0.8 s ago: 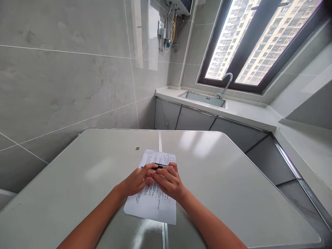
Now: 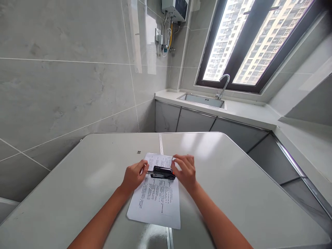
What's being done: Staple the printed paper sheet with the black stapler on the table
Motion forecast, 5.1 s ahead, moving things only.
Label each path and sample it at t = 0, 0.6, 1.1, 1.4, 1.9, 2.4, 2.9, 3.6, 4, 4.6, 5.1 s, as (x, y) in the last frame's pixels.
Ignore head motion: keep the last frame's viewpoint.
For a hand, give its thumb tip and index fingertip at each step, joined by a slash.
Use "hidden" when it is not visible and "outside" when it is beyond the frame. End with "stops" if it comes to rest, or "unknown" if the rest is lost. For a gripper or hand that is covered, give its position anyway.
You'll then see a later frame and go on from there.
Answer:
black stapler: (163, 173) (163, 173) (163, 173) (163, 173) (159, 173) (160, 172) (160, 172) (157, 176) (156, 177) (192, 181) (145, 188)
printed paper sheets: (156, 191) (156, 191) (156, 191) (156, 191) (156, 191) (156, 191) (156, 191) (156, 191) (157, 190) (195, 194) (190, 197)
left hand: (147, 167)/(147, 167) (142, 163)/(143, 155) (137, 159)/(141, 161) (140, 160)/(141, 160) (152, 173)/(150, 171) (152, 171)/(150, 173) (151, 174)/(150, 174) (149, 173)/(149, 173) (142, 160)/(140, 162) stops
right hand: (174, 162)/(173, 163) (184, 156)/(183, 153) (185, 156)/(182, 153) (170, 166)/(168, 165) (163, 177)/(157, 167) (163, 176)/(157, 166) (163, 176)/(157, 166) (160, 180)/(155, 170) (158, 183)/(152, 171) (197, 175)/(190, 171) (177, 160)/(178, 151)

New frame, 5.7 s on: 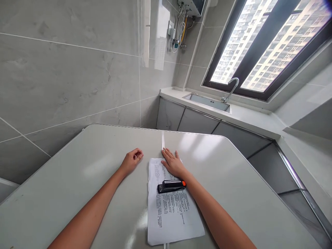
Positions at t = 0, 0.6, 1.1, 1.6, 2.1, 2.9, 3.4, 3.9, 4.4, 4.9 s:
black stapler: (172, 186) (172, 186) (172, 186) (172, 186) (172, 186) (172, 186) (172, 186) (172, 186) (159, 177) (163, 175)
printed paper sheets: (172, 201) (143, 199) (143, 199) (143, 199) (143, 199) (144, 196) (155, 188) (162, 186) (165, 185) (165, 185)
left hand: (143, 155)/(142, 157) (135, 147)/(134, 150) (132, 146)/(133, 153) (133, 147)/(134, 153) (141, 155)/(143, 156) (141, 156)/(143, 155) (147, 163)/(151, 161) (147, 173)/(154, 170) (153, 184)/(154, 175) (153, 181)/(150, 174)
right hand: (162, 161)/(161, 150) (141, 160)/(142, 151) (140, 161)/(139, 152) (141, 151)/(141, 144) (174, 156)/(173, 159) (159, 164)/(161, 161) (172, 164)/(171, 163) (177, 163)/(179, 164) (163, 179)/(161, 175) (174, 170)/(174, 174)

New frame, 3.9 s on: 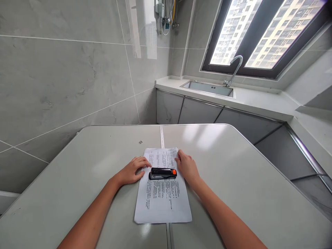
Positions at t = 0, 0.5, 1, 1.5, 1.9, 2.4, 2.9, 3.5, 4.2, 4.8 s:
black stapler: (163, 174) (159, 175) (163, 173) (164, 173) (163, 173) (162, 165) (163, 163) (163, 171) (160, 170) (164, 172)
left hand: (146, 173)/(153, 169) (153, 184)/(154, 174) (152, 180)/(150, 173) (151, 180)/(148, 174) (152, 180)/(147, 173) (140, 152)/(146, 152) (144, 156)/(150, 152) (134, 150)/(139, 151) (155, 177)/(158, 172) (149, 163)/(149, 159)
right hand: (178, 158)/(179, 160) (163, 177)/(160, 173) (174, 168)/(174, 172) (178, 169)/(189, 172) (165, 175)/(164, 169) (169, 170)/(163, 166) (168, 170)/(158, 170) (165, 175)/(162, 170) (159, 185)/(148, 184) (176, 158)/(171, 157)

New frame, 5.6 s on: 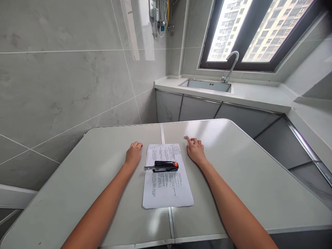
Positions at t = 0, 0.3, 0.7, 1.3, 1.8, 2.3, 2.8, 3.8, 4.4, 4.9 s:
black stapler: (165, 166) (165, 166) (164, 167) (164, 163) (164, 164) (164, 164) (169, 166) (191, 145) (187, 155) (181, 156)
printed paper sheets: (167, 176) (167, 176) (167, 176) (167, 176) (167, 176) (167, 176) (167, 176) (168, 176) (164, 175) (159, 181)
left hand: (139, 148)/(143, 147) (140, 152)/(140, 152) (144, 156)/(145, 155) (152, 165)/(155, 164) (152, 165)/(155, 165) (151, 165)/(154, 164) (150, 168)/(153, 172) (161, 175)/(164, 163) (159, 176)/(161, 165) (166, 183)/(170, 166)
right hand: (189, 146)/(186, 139) (189, 145)/(186, 143) (167, 167)/(161, 161) (165, 167)/(160, 158) (164, 167)/(159, 159) (164, 167)/(159, 159) (168, 168)/(164, 159) (188, 146)/(187, 139) (183, 158)/(178, 150) (177, 157)/(171, 151)

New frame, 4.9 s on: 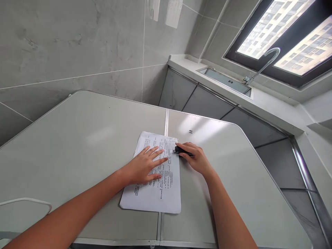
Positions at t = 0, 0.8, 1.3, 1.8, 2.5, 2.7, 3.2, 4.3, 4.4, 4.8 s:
black stapler: (183, 151) (177, 153) (175, 155) (175, 154) (175, 154) (177, 154) (175, 154) (178, 152) stops
printed paper sheets: (154, 173) (155, 180) (154, 180) (154, 180) (154, 181) (155, 181) (153, 180) (154, 178) stops
right hand: (181, 152)/(175, 144) (178, 155)/(170, 148) (176, 156)/(168, 150) (176, 156)/(166, 151) (176, 156)/(167, 152) (177, 155)/(168, 151) (177, 156)/(168, 152) (181, 156)/(172, 149) stops

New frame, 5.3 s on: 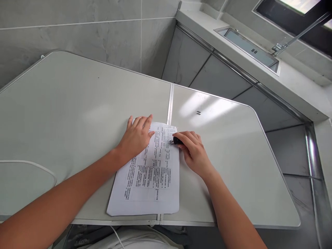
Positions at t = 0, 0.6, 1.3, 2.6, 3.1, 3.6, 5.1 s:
black stapler: (179, 141) (178, 143) (187, 147) (185, 145) (177, 147) (177, 145) (176, 145)
printed paper sheets: (148, 169) (156, 172) (160, 180) (159, 170) (156, 178) (163, 182) (152, 178)
left hand: (153, 131)/(155, 120) (145, 129)/(151, 131) (141, 121)/(142, 126) (143, 124)/(146, 124) (159, 139)/(153, 135) (157, 137)/(149, 137) (159, 147)/(165, 150)
right hand: (183, 144)/(172, 138) (185, 147)/(171, 139) (192, 150)/(183, 142) (190, 148)/(180, 145) (181, 151)/(170, 149) (183, 149)/(172, 149) (185, 147)/(172, 143)

